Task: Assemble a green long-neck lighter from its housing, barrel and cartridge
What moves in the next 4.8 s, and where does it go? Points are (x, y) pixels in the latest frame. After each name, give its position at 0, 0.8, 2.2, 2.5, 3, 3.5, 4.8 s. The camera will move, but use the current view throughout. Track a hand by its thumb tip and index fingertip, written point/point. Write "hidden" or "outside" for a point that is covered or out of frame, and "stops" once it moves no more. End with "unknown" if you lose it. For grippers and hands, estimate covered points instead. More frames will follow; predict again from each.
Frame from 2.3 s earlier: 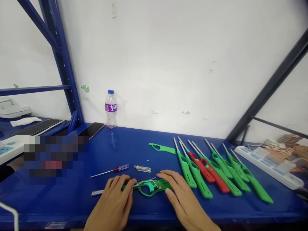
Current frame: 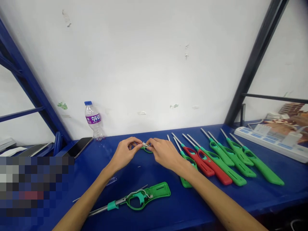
clear fuel cartridge: (149, 146) (148, 151) (141, 177) (141, 178) (145, 175) (144, 177) (143, 184)
left hand: (143, 144)/(144, 145) (144, 152)/(141, 154) (123, 169)/(128, 168) (119, 203)/(124, 189) (129, 202)/(134, 196) (126, 202)/(134, 197) (122, 202)/(132, 199)
right hand: (150, 147)/(149, 147) (148, 153)/(145, 152) (136, 195)/(143, 189) (137, 194)/(142, 189) (147, 189)/(146, 186) (149, 184)/(149, 184) (150, 185)/(150, 191)

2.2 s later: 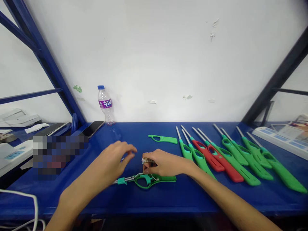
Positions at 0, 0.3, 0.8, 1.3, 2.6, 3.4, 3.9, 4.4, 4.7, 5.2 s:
clear fuel cartridge: (149, 161) (148, 162) (152, 160) (151, 162) (149, 167) (151, 164) (151, 166) stops
left hand: (132, 151)/(136, 152) (127, 180)/(132, 169) (135, 180)/(140, 176) (133, 180)/(141, 177) (130, 179)/(139, 178) (130, 178)/(140, 174) (129, 179)/(140, 181) (128, 178)/(137, 184) (130, 177)/(136, 184) (136, 177)/(143, 177)
right hand: (143, 176)/(149, 171) (143, 175)/(149, 171) (153, 172)/(153, 169) (155, 168)/(155, 168) (156, 169)/(156, 174) (156, 166)/(157, 171) (157, 168)/(155, 175) (157, 167)/(153, 175) (158, 167)/(156, 174) (157, 169)/(156, 174)

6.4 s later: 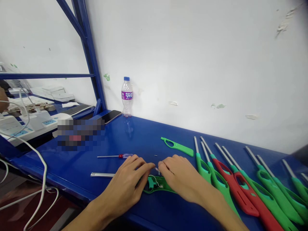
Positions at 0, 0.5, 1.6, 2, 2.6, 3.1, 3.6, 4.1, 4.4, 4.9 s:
clear fuel cartridge: (159, 170) (159, 169) (161, 164) (161, 164) (161, 164) (161, 166) (161, 163) (160, 162) (160, 162) (160, 164)
left hand: (148, 170)/(157, 167) (149, 171)/(156, 172) (150, 170)/(155, 171) (150, 169)/(155, 172) (148, 171)/(153, 175) (148, 170)/(152, 175) (147, 166)/(152, 170) stops
right hand: (164, 167)/(163, 177) (162, 164)/(164, 178) (157, 163)/(158, 170) (156, 163)/(157, 170) (153, 164)/(156, 169) (151, 165)/(157, 172) (156, 161)/(156, 168) (157, 161)/(156, 164) (156, 162)/(155, 164) (155, 163)/(150, 163)

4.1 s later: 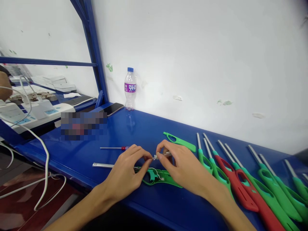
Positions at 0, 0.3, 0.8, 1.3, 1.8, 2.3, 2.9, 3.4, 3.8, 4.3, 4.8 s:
clear fuel cartridge: (163, 155) (163, 156) (162, 158) (164, 156) (162, 157) (164, 155) (165, 156) (170, 162) (170, 166) (171, 170) (171, 171)
left hand: (149, 158)/(153, 162) (149, 158)/(153, 163) (149, 159)/(154, 164) (149, 159)/(153, 163) (149, 159)/(153, 164) (150, 159)/(154, 160) (147, 158)/(156, 158) (142, 166)/(147, 164) (141, 164)/(146, 168) (139, 164)/(145, 172) (135, 165)/(146, 173)
right hand: (160, 154)/(159, 157) (159, 155)/(158, 157) (158, 157)/(153, 156) (160, 155)/(155, 153) (157, 156)/(151, 155) (160, 154)/(154, 152) (161, 159)/(162, 159) (164, 164)/(164, 165) (165, 165)/(166, 168) (167, 174)/(167, 175) (168, 176)/(169, 176)

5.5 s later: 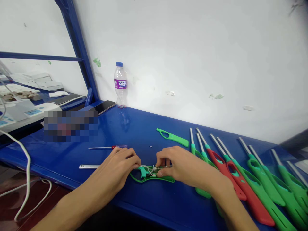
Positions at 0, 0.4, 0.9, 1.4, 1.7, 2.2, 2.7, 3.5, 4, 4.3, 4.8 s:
clear fuel cartridge: (163, 168) (162, 169) (162, 169) (161, 169) (163, 171) (162, 172) (161, 173) (159, 173) (165, 172) stops
left hand: (133, 161)/(140, 169) (129, 164)/(140, 172) (130, 164)/(139, 172) (122, 172)/(137, 174) (121, 175)/(141, 173) (121, 175)/(141, 174) (122, 176)/(142, 175) (122, 172)/(142, 173) (127, 176)/(144, 171) (136, 176)/(142, 171) (126, 172)/(142, 168)
right hand: (159, 175)/(160, 173) (159, 177)/(160, 174) (159, 176)/(160, 174) (158, 177)/(160, 174) (160, 177)/(159, 175) (159, 176)/(156, 175) (156, 176)/(155, 174) (152, 169)/(154, 170) (160, 140)/(160, 146) (159, 138)/(160, 142) (166, 140)/(161, 134)

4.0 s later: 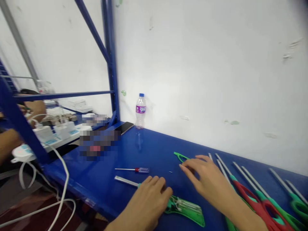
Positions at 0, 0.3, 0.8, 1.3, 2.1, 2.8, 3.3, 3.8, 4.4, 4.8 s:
green housing cover half: (189, 161) (189, 161) (189, 161) (189, 161) (185, 165) (185, 164) (184, 157) (174, 166) (181, 174) (182, 182)
left hand: (150, 202)/(165, 198) (158, 203)/(164, 198) (148, 197)/(163, 194) (152, 183)/(164, 192) (161, 184)/(172, 191) (167, 186)/(178, 191) (167, 186)/(179, 191) (156, 161)/(159, 153) (158, 166)/(164, 168) (159, 175)/(164, 175)
right hand: (181, 165)/(181, 171) (180, 163)/(180, 166) (185, 165)/(179, 157) (176, 169)/(171, 167) (194, 175)/(176, 158) (196, 174)/(175, 155) (196, 165)/(181, 149) (180, 165)/(169, 155) (184, 169)/(172, 171) (177, 193)/(174, 177)

